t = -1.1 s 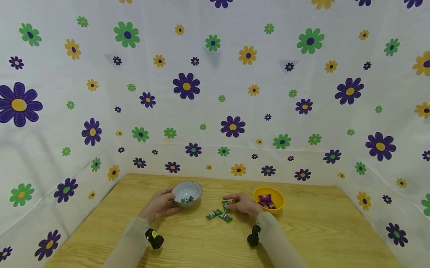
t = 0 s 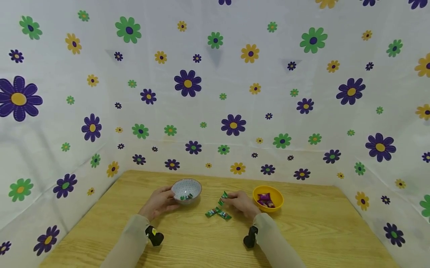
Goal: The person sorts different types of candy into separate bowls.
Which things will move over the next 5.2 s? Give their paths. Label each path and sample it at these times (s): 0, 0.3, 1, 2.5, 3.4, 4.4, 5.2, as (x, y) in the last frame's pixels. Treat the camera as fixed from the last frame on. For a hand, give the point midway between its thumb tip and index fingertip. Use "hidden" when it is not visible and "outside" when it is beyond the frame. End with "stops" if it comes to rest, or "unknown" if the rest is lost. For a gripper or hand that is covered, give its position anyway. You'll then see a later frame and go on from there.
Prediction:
green wrapped candy: (223, 198) (215, 192) (197, 190) (188, 193) stops
green wrapped candy: (224, 215) (224, 215) (224, 215) (224, 215) (228, 217) (222, 207) (210, 190)
right hand: (217, 197) (209, 190) (191, 187) (214, 205) (219, 210) (214, 199) (202, 186)

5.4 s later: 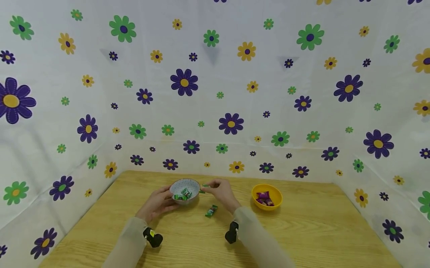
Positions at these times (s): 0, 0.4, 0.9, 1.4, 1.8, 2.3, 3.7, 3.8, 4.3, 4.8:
green wrapped candy: (204, 188) (192, 191) hidden hidden hidden hidden hidden hidden hidden hidden
green wrapped candy: (212, 211) (212, 211) (212, 211) (212, 211) (212, 211) (211, 213) (182, 235) (181, 236) (187, 232) (189, 213)
right hand: (197, 184) (189, 186) (189, 191) (196, 192) (204, 197) (205, 203) (181, 227) (181, 227) (186, 225) (186, 209)

